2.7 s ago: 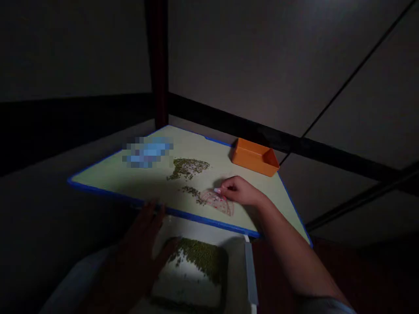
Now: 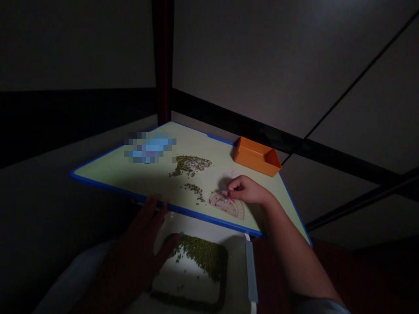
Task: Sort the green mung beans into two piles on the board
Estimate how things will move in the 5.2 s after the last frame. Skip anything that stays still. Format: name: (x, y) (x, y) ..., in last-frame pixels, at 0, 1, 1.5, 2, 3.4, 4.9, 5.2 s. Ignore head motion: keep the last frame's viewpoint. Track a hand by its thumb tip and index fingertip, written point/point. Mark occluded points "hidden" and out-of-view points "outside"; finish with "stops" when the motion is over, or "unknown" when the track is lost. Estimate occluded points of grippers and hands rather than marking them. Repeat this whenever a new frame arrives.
clear pink plastic protractor: (227, 205) (227, 206) (223, 207) (220, 210) (223, 204) (221, 208) (217, 206)
right hand: (225, 197)/(236, 200) (225, 198)/(234, 202) (221, 200)/(229, 205) (218, 202)/(226, 208) (221, 195)/(231, 202) (220, 202)/(228, 207) (217, 199)/(226, 206)

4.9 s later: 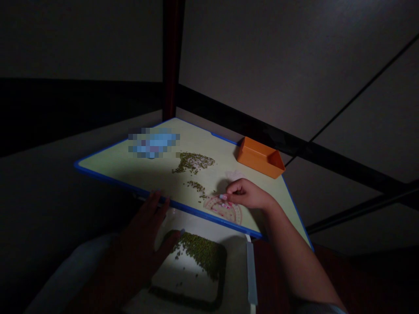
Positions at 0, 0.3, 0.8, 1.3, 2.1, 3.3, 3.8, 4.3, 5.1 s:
right hand: (223, 201)/(231, 207) (220, 198)/(228, 205) (224, 192)/(235, 200) (217, 196)/(227, 204) (226, 190)/(240, 197) (225, 193)/(237, 199) (222, 198)/(232, 204) stops

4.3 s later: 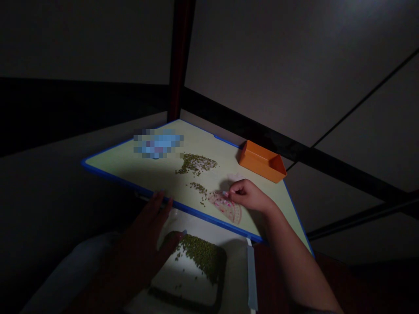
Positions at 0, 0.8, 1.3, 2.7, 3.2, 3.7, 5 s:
clear pink plastic protractor: (225, 206) (224, 206) (222, 204) (217, 202) (215, 207) (217, 207) (210, 180)
right hand: (225, 197)/(236, 204) (223, 197)/(236, 204) (221, 194)/(234, 202) (216, 194)/(229, 200) (213, 199)/(225, 206) (217, 199)/(228, 204) (212, 170)/(221, 179)

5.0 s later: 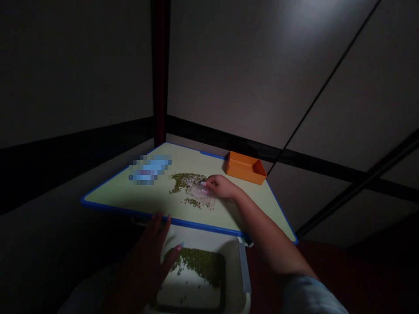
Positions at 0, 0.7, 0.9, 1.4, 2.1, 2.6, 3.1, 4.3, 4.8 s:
clear pink plastic protractor: (202, 194) (201, 201) (202, 202) (202, 201) (202, 204) (204, 200) (207, 195) (204, 194) (223, 205)
left hand: (176, 247)/(169, 219) (179, 256)/(178, 223) (179, 257)/(177, 224) (180, 257)/(174, 222) (180, 256)/(172, 221) (180, 257)/(172, 221) (180, 256)/(173, 221) stops
right hand: (202, 185)/(211, 192) (199, 191)/(208, 199) (200, 193)/(211, 199) (200, 191)/(210, 199) (199, 195)/(210, 201) (202, 189)/(211, 197) (208, 185)/(215, 193) (205, 185)/(214, 193) (219, 198)/(227, 202)

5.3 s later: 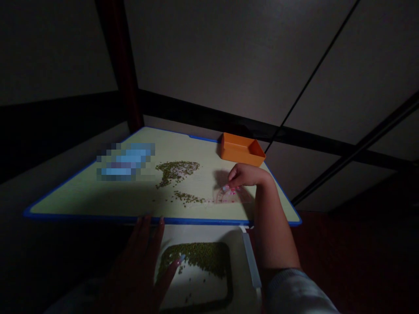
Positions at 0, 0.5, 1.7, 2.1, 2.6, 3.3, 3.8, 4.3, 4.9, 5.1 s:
clear pink plastic protractor: (230, 195) (225, 192) (224, 193) (226, 192) (226, 191) (226, 191) (224, 191) (223, 189) (221, 192) (222, 193)
right hand: (226, 189)/(233, 191) (222, 186)/(228, 189) (220, 186)/(228, 189) (222, 185)/(230, 188) (222, 184)/(230, 187) (222, 183)/(231, 186) (221, 183)/(230, 186) (220, 183)/(228, 186) (217, 184)/(227, 187) (217, 185)/(228, 188)

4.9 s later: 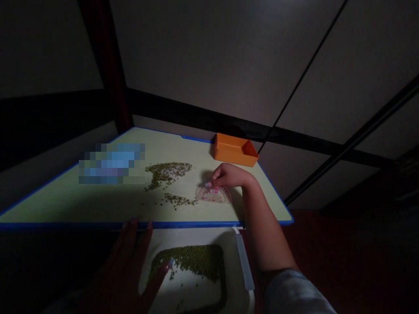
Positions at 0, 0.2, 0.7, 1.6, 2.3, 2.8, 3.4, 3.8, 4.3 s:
clear pink plastic protractor: (213, 194) (214, 195) (212, 194) (217, 193) (216, 192) (214, 193) (213, 193) (208, 191) (209, 214)
right hand: (209, 186)/(219, 188) (209, 187)/(220, 189) (210, 186)/(220, 189) (214, 184)/(222, 188) (212, 185)/(222, 187) (212, 185)/(221, 188) (209, 185)/(219, 188) (208, 181)/(216, 186) (212, 208)/(224, 217)

